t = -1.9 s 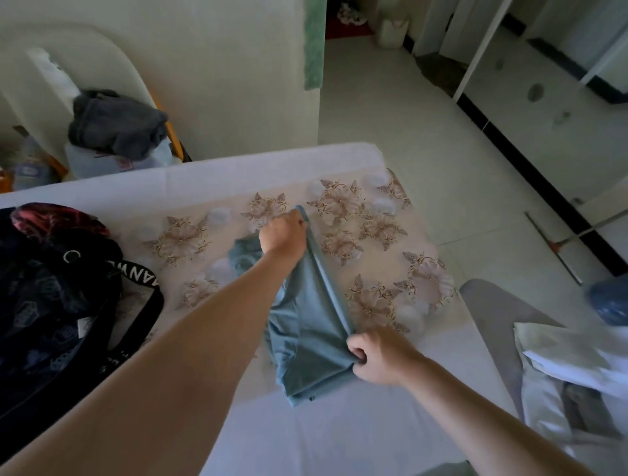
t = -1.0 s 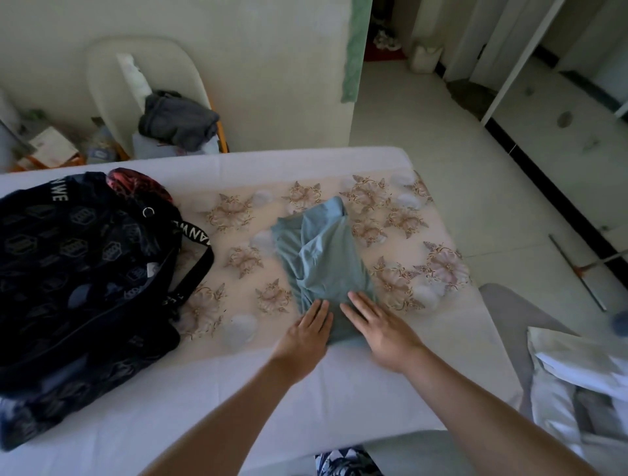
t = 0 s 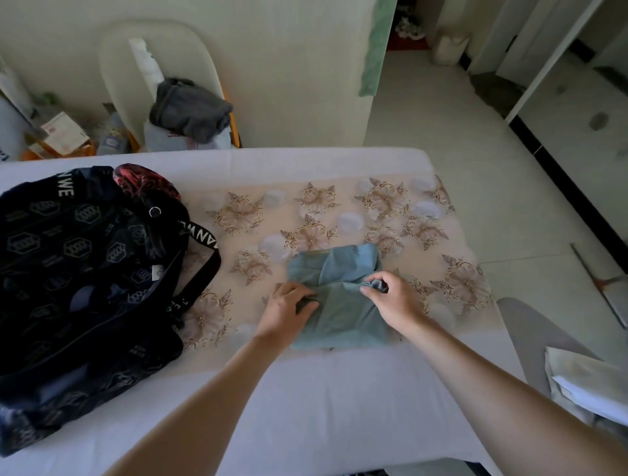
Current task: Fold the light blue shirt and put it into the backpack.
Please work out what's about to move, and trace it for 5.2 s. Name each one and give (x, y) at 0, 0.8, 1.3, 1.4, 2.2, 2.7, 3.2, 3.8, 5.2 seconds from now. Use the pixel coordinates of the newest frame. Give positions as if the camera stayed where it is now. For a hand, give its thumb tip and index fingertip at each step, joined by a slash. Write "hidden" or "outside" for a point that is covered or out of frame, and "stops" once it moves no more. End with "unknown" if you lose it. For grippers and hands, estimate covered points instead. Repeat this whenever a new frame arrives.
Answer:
light blue shirt: (337, 296) (334, 298) (338, 298) (338, 297) (348, 289) (341, 294) (342, 305) (340, 311) (230, 344)
left hand: (311, 301)/(311, 295) (308, 336)/(295, 336) (287, 334)/(294, 331) (295, 318)/(298, 308) (347, 325)/(338, 289) (316, 335)/(318, 325) (295, 292)/(302, 269) (342, 338)/(332, 282) (240, 309)/(219, 298)
right hand: (363, 288)/(365, 284) (371, 333)/(378, 337) (386, 326)/(387, 334) (386, 315)/(384, 313) (386, 283)/(391, 276) (372, 324)/(364, 301) (370, 276)/(373, 275) (348, 296)/(346, 266) (241, 324)/(241, 285)

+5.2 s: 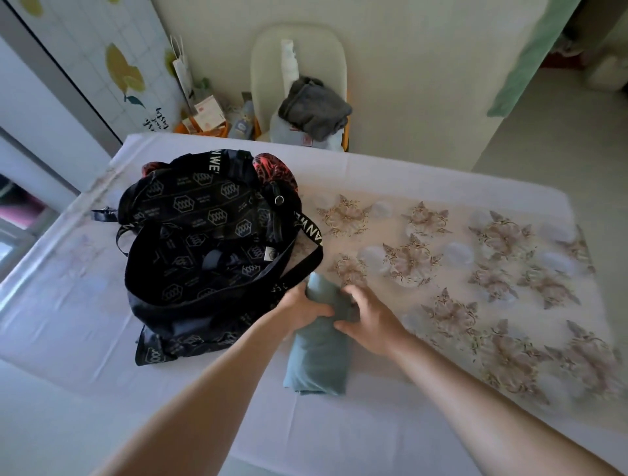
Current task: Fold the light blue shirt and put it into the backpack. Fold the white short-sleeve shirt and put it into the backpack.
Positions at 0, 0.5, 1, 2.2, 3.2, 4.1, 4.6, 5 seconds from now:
light blue shirt: (320, 339) (267, 276) (198, 245) (190, 198) (157, 209) hidden hidden hidden
black patterned backpack: (211, 250) (211, 250) (216, 271) (228, 251) (223, 241) (228, 232) stops
left hand: (338, 310)/(317, 292) (243, 255)/(248, 231) (164, 231)/(179, 202) (170, 136)/(178, 141) (158, 147)/(166, 148) (521, 345)/(532, 350) outside outside
right hand: (335, 324)/(340, 287) (256, 265)/(262, 236) (175, 231)/(201, 206) (172, 230)/(181, 198) (140, 220)/(161, 192) (556, 387)/(543, 377) outside outside

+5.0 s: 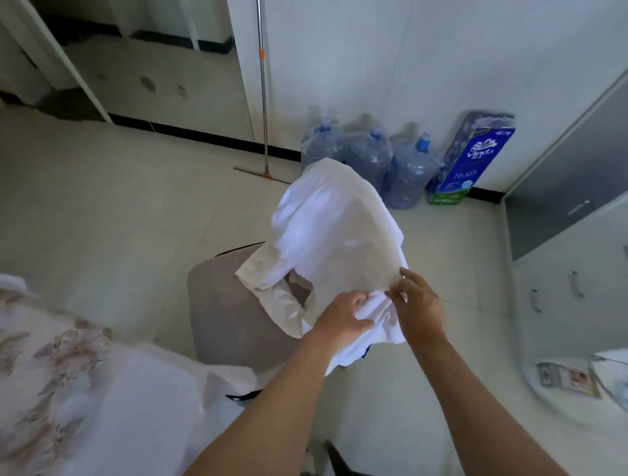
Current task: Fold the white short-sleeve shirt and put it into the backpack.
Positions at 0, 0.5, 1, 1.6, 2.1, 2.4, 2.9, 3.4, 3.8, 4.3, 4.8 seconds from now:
white short-sleeve polo shirt: (343, 250) (338, 257) (331, 247) (149, 268) outside (44, 449) (94, 431) (41, 429) (30, 441) outside outside
left hand: (374, 320)/(370, 303) (325, 226)/(330, 225) (279, 209)/(303, 200) outside outside outside outside outside outside outside outside
right hand: (390, 296)/(392, 289) (360, 246)/(370, 235) (322, 224)/(326, 195) (38, 196)/(28, 201) outside outside outside outside outside outside outside

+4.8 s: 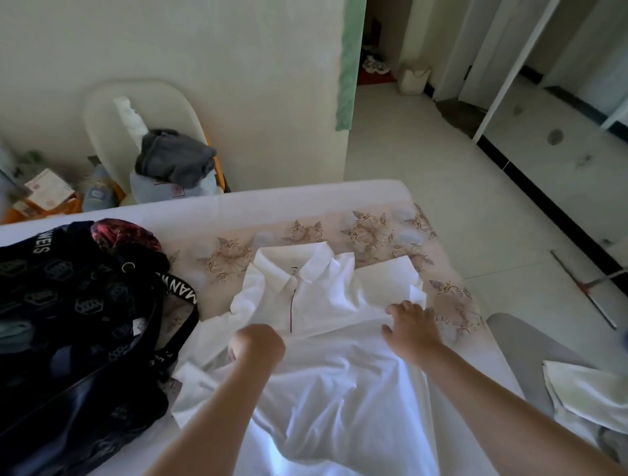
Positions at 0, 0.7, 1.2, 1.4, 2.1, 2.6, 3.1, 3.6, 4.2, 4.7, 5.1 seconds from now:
white short-sleeve polo shirt: (319, 368) (313, 319) (313, 302) (312, 303) (321, 312) (312, 346) (308, 310) (305, 270) (306, 273) (303, 288) (317, 338)
left hand: (267, 340)/(259, 335) (267, 286)/(255, 275) (269, 293)/(263, 281) (247, 292)/(226, 278) (267, 378)/(268, 351) (224, 421)/(220, 428) (228, 299)/(226, 300) (237, 263)/(237, 239) (216, 326)/(219, 339) (249, 380)/(250, 369) (263, 401)/(263, 405)
right hand: (384, 323)/(387, 307) (351, 266)/(364, 247) (324, 265)/(327, 250) (304, 287)/(305, 263) (304, 362)/(307, 355) (355, 409)/(349, 398) (373, 275)/(368, 270) (333, 272)/(329, 243) (339, 334)/(334, 295) (364, 340)/(343, 333) (348, 347)/(348, 354)

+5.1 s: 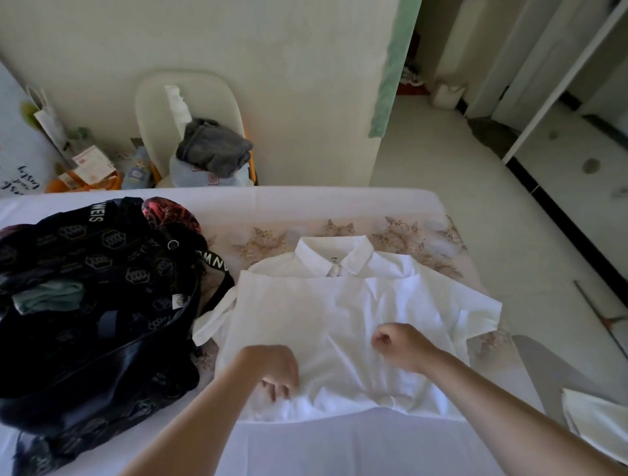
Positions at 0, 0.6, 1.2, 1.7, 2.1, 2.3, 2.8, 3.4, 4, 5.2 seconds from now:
white short-sleeve polo shirt: (348, 334) (357, 333) (354, 307) (346, 320) (351, 347) (351, 347) (351, 347) (367, 363) (394, 349) (369, 344)
left hand: (293, 386)/(292, 391) (306, 280)/(302, 279) (321, 303)/(318, 292) (362, 397)/(373, 365) (322, 381)/(321, 355) (275, 405)/(271, 371) (346, 409)/(350, 372) (465, 369)/(470, 346) (531, 433)/(537, 424) (421, 355)/(426, 335)
right hand: (379, 346)/(378, 353) (420, 293)/(422, 293) (403, 318)/(401, 296) (471, 358)/(475, 360) (385, 384)/(382, 350) (354, 401)/(352, 362) (423, 410)/(430, 374) (511, 369)/(501, 344) (501, 340)/(500, 339) (441, 350)/(444, 320)

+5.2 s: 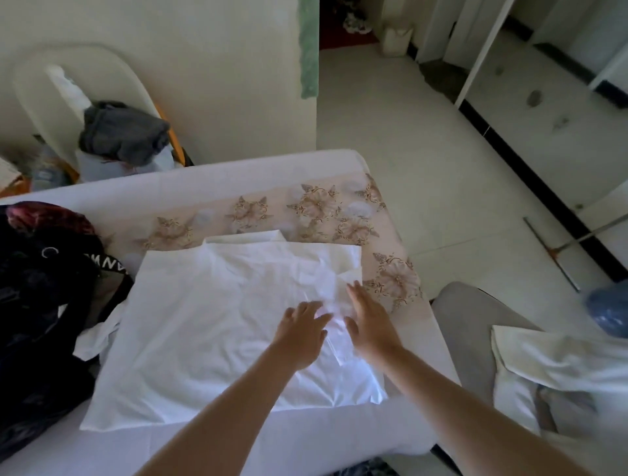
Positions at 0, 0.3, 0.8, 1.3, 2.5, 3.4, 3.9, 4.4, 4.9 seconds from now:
white short-sleeve polo shirt: (240, 329) (246, 323) (258, 325) (191, 327) (244, 347) (201, 345) (195, 355) (174, 368) (184, 364)
left hand: (325, 324)/(333, 304) (355, 292)/(389, 286) (302, 261)/(318, 263) (210, 295)/(233, 273) (172, 374)/(163, 358) (75, 400)/(79, 378) (126, 407)/(125, 391) (119, 410)/(117, 397) (98, 426)/(97, 427)
right hand: (347, 316)/(351, 285) (361, 342)/(372, 308) (356, 334)/(368, 334) (266, 324)/(259, 319) (218, 354)/(208, 344) (157, 366)/(155, 363) (132, 347)/(131, 351) (120, 364)/(97, 384) (122, 363)/(104, 357)

